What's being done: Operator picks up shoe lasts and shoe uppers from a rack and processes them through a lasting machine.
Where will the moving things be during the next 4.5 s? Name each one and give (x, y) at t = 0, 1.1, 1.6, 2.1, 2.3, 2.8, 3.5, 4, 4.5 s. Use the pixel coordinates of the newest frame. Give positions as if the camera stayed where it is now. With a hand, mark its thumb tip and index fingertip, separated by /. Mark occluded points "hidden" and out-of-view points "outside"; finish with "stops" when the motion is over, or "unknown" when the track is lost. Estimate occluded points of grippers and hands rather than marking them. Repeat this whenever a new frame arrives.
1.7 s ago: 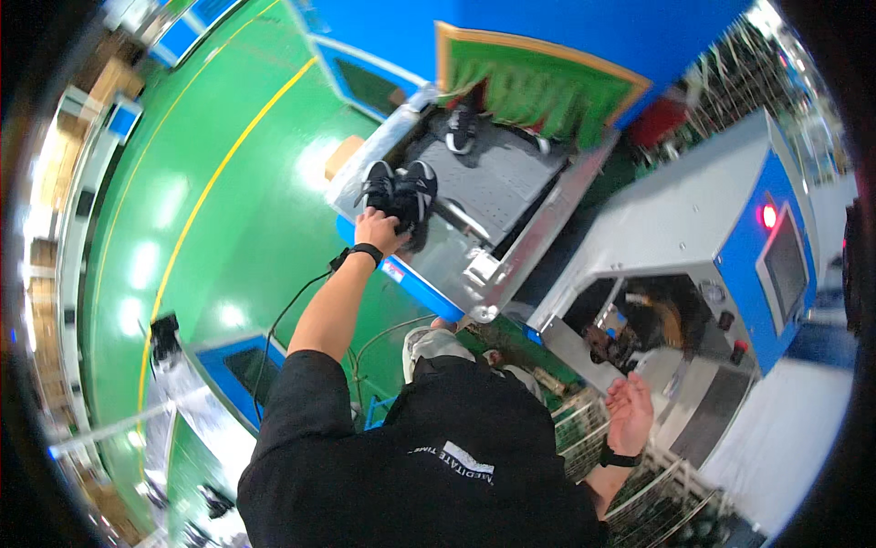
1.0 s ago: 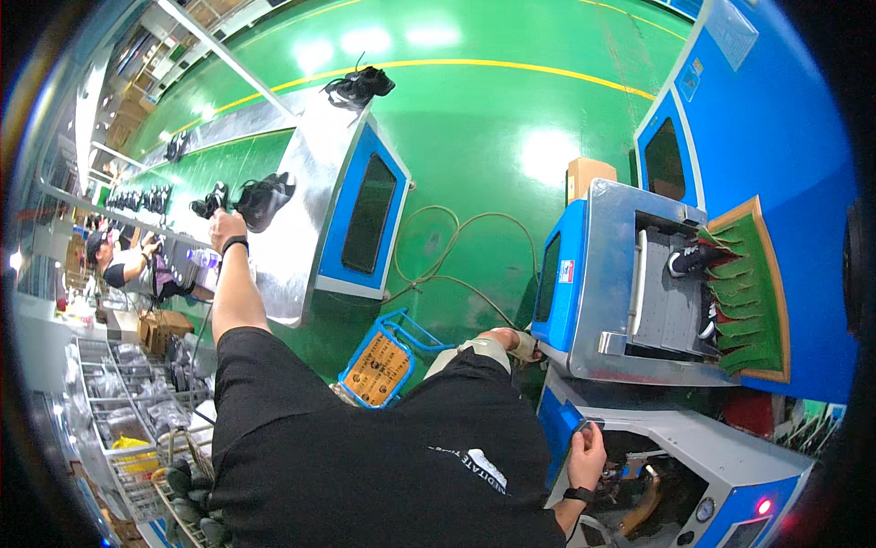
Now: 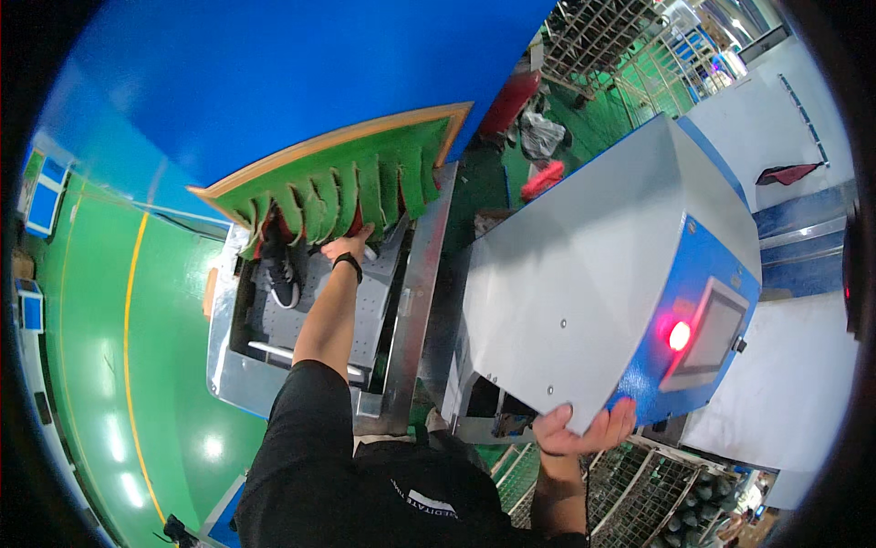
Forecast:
black sneaker with white stripes: (359, 247) (549, 498) (571, 493) (562, 491) (567, 494) (566, 431) (568, 432) (515, 501) (486, 491)
green shoe last: hidden hidden hidden hidden hidden hidden hidden (539, 423) (608, 488)
left hand: (366, 231)/(323, 249) (514, 471)/(477, 444) (534, 477)/(530, 479) (540, 488)/(514, 481) (525, 476)/(517, 479) (490, 458)/(480, 454) (493, 452)/(479, 445) (503, 465)/(493, 477) (478, 461)/(471, 453)
right hand: (562, 414)/(604, 410) (534, 490)/(577, 445) (564, 470)/(567, 443) (551, 481)/(571, 447) (565, 473)/(566, 443) (542, 419)/(576, 385) (528, 425)/(566, 412) (522, 480)/(545, 448) (591, 508)/(610, 484)

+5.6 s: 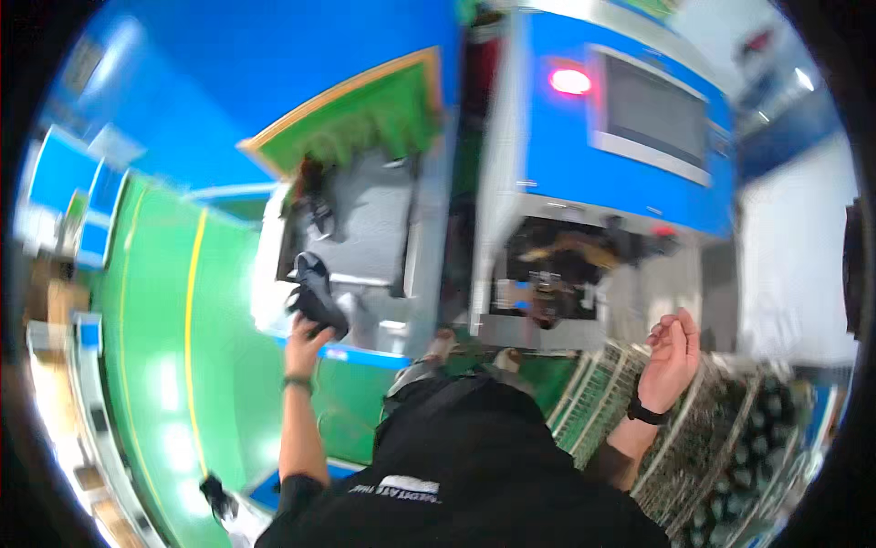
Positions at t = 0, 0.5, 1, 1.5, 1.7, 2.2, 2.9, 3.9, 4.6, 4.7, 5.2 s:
black sneaker with white stripes: (316, 295) (315, 306) (315, 306) (315, 306) (315, 306) (315, 306) (315, 306) (315, 306) (315, 306) (299, 306) (285, 424)
black sneaker with white stripes: (318, 208) (309, 202) (374, 211) (531, 362) (588, 358) (576, 289) (582, 306) (555, 405) (358, 295) (325, 297) (302, 422)
left hand: (328, 337)/(321, 333) (321, 209)/(302, 209) (379, 243)/(380, 220) (492, 362)/(482, 367) (526, 393)/(509, 402) (515, 330)/(518, 336) (513, 340)/(513, 353) (537, 372)/(521, 360) (351, 336)/(341, 327) (344, 335)/(333, 328) (330, 447)/(318, 442)
right hand: (681, 330)/(683, 316) (532, 193)/(547, 165) (483, 263)/(516, 223) (536, 344)/(510, 352) (578, 358)/(595, 329) (561, 297)/(582, 254) (544, 335)/(582, 314) (728, 527)/(748, 508) (669, 421)/(666, 413) (649, 384)/(641, 377) (541, 307)/(533, 301)

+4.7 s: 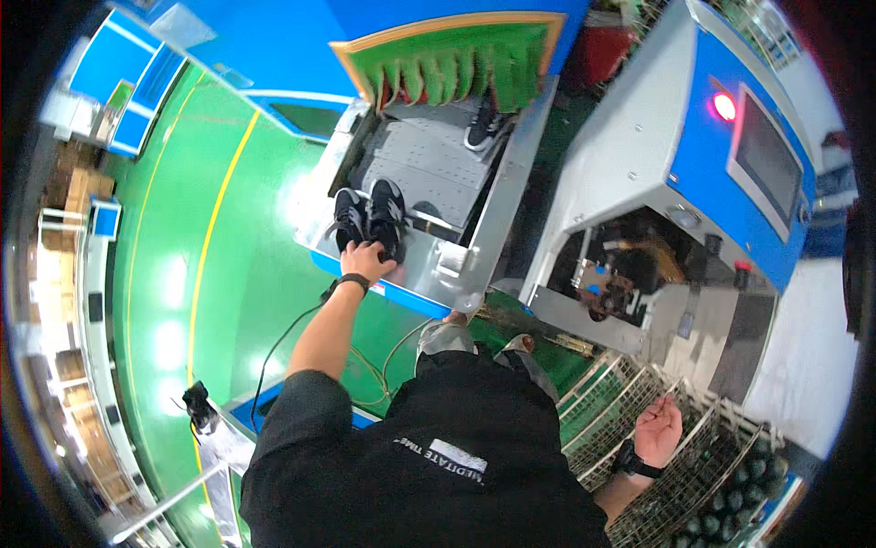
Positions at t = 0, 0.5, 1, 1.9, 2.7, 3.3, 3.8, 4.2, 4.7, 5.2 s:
black sneaker with white stripes: (350, 221) (298, 342) (257, 517) hidden hidden hidden hidden hidden hidden hidden
black sneaker with white stripes: (386, 218) (331, 337) (260, 505) hidden hidden hidden hidden hidden hidden hidden
black sneaker with white stripes: (483, 127) (483, 127) (483, 127) (495, 126) (550, 223) (616, 387) (642, 351) (644, 298) (652, 289) (582, 397)
left hand: (390, 264)/(379, 254) (338, 380)/(326, 370) (279, 523)/(280, 529) (495, 146)/(480, 133) (510, 228)/(527, 228) (600, 365)/(596, 360) (580, 356)/(569, 354) (543, 337)/(535, 332) (563, 328)/(551, 326) (596, 357)/(580, 391)
right hand: (672, 407)/(668, 398) (612, 297)/(603, 289) (577, 293)/(571, 285) (663, 177)/(704, 150) (542, 261)/(626, 235) (634, 393)/(660, 359) (643, 345)/(676, 311) (632, 290)/(662, 253) (636, 279)/(673, 260) (565, 413)/(603, 380)

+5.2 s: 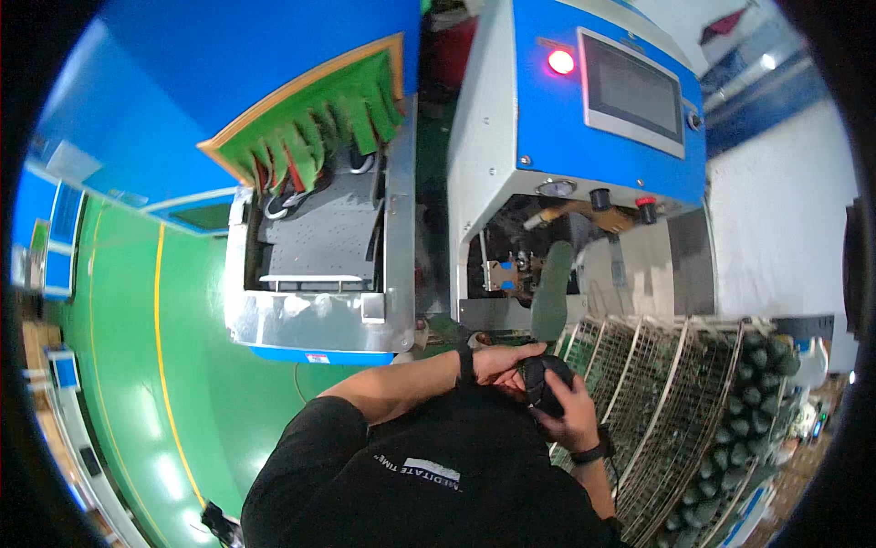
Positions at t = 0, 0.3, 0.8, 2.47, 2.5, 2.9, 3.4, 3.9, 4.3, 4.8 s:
black sneaker with white stripes: (546, 386) (473, 364) (498, 341) (288, 312) stops
black sneaker with white stripes: (286, 201) hidden hidden (331, 186) (328, 190) (467, 274) (587, 337) (564, 272) (565, 265) (556, 367)
green shoe last: (552, 290) (553, 282) (736, 486) hidden hidden hidden hidden hidden hidden hidden
left hand: (541, 348)/(540, 383) (496, 362)/(498, 359) (520, 359)/(513, 339) (328, 207)/(313, 199) (329, 206)/(317, 202) (442, 303)/(447, 255) (537, 377)/(531, 378) (508, 319)/(510, 321) (496, 314)/(497, 321) (533, 322)/(542, 371)
right hand: (536, 407)/(557, 364) (525, 303)/(540, 285) (711, 511)/(726, 482) (517, 183)/(548, 158) (512, 180)/(543, 154) (457, 307)/(489, 223) (581, 338)/(598, 303) (553, 271)/(567, 229) (553, 266)/(579, 229) (543, 395)/(557, 360)

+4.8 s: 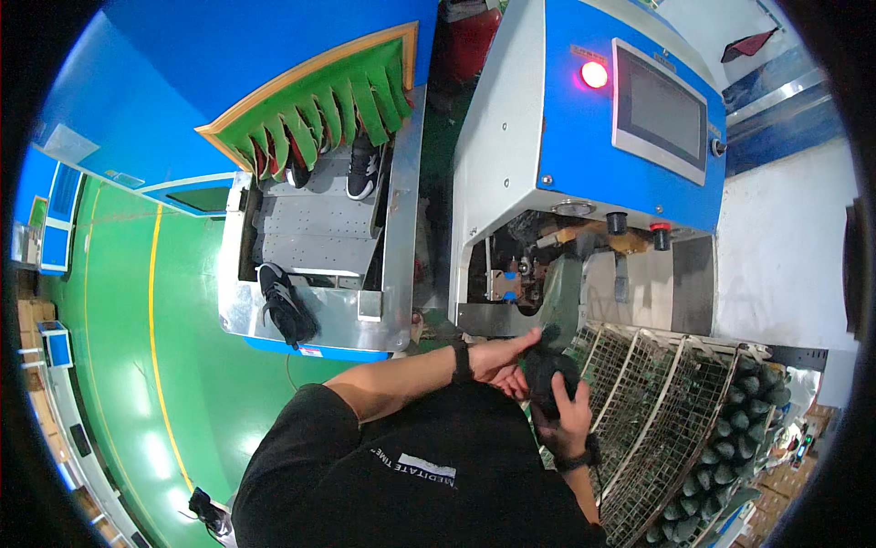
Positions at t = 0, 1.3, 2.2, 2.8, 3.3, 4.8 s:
black sneaker with white stripes: (286, 304) hidden (283, 413) outside hidden hidden
black sneaker with white stripes: (550, 381) (476, 349) (310, 400) outside hidden hidden
black sneaker with white stripes: (361, 169) (361, 169) (361, 169) (361, 169) (361, 169) (551, 353)
left hand: (531, 333)/(536, 382) (453, 335)/(447, 328) (325, 434)/(314, 434) outside (353, 285)/(349, 271) (519, 346)/(505, 355)
right hand: (535, 407)/(553, 374) (694, 532)/(700, 519) (572, 298)/(566, 289) (498, 308)/(491, 300) (533, 164)/(572, 134) (585, 355)/(593, 323)

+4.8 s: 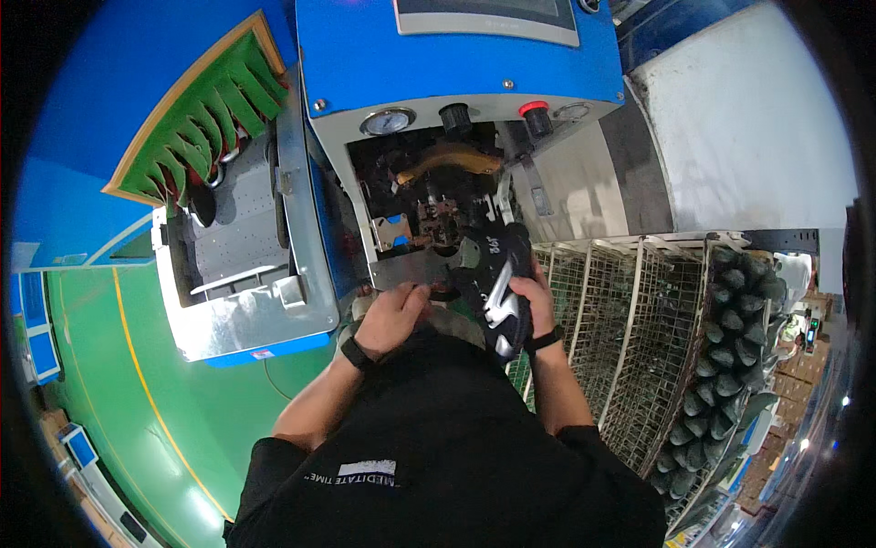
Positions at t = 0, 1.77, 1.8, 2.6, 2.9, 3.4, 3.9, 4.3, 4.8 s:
black sneaker with white stripes: (498, 288) (499, 284) (501, 279) (485, 208) (483, 197) (499, 300) (360, 286) (402, 277) (392, 296)
green shoe last: hidden hidden hidden hidden hidden (458, 227) (454, 236) (673, 490) (704, 476)
left hand: (423, 293)/(418, 306) (436, 310)/(434, 299) (433, 307)/(429, 297) (402, 299)/(400, 298) (410, 294)/(407, 294) (439, 267)/(460, 317) (373, 309)/(380, 299) (429, 319)/(431, 305) (445, 333)/(448, 310)
right hand: (510, 284)/(514, 245) (496, 284)/(514, 234) (496, 280)/(515, 227) (446, 208)/(466, 160) (442, 210)/(474, 167) (464, 332)/(470, 299) (452, 266)/(473, 240) (645, 516)/(659, 488) (684, 487)/(680, 484)

